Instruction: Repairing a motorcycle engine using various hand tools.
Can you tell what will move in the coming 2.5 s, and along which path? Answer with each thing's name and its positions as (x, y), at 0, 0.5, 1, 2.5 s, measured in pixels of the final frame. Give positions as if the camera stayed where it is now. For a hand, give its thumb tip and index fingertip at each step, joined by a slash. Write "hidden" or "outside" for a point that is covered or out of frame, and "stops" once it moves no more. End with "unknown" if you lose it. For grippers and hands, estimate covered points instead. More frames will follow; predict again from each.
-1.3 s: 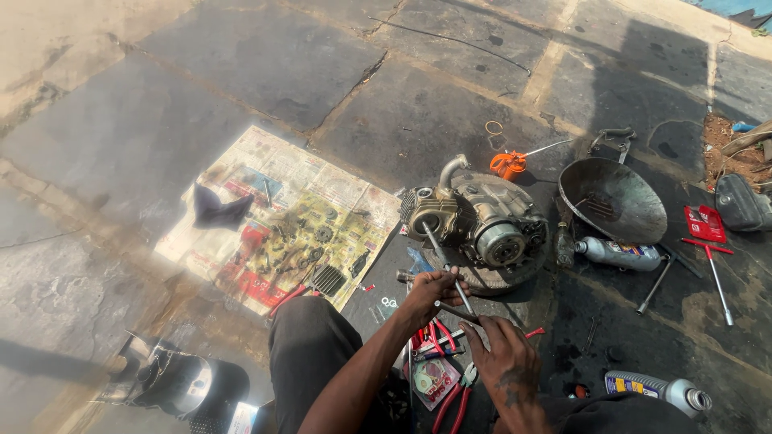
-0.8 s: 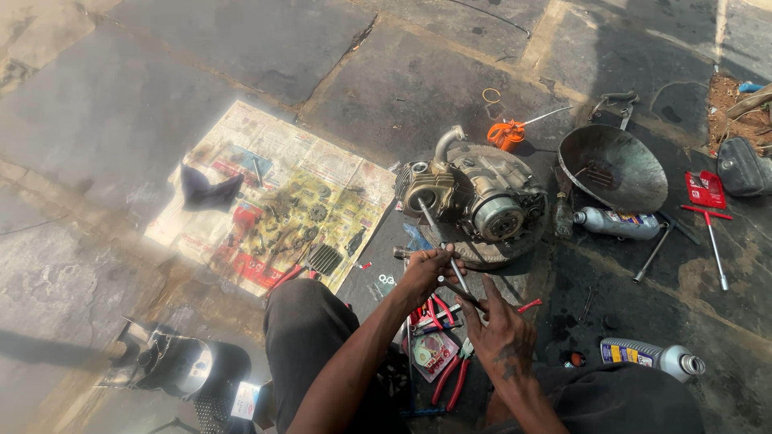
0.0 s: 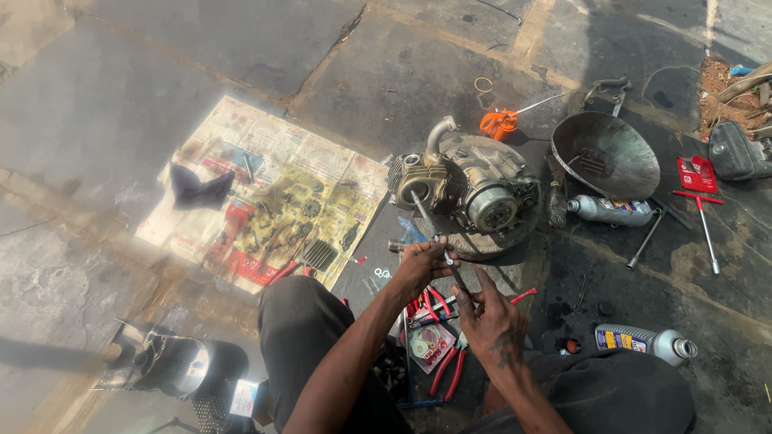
silver T-handle socket wrench: (443, 247) (445, 245) (447, 248) (485, 305)
left hand: (443, 239)/(451, 252) (448, 241)/(456, 254) (445, 240)/(455, 249) (448, 309)/(439, 311)
right hand: (455, 295)/(478, 271) (463, 302)/(467, 283) (463, 303)/(472, 284) (481, 292)/(475, 302)

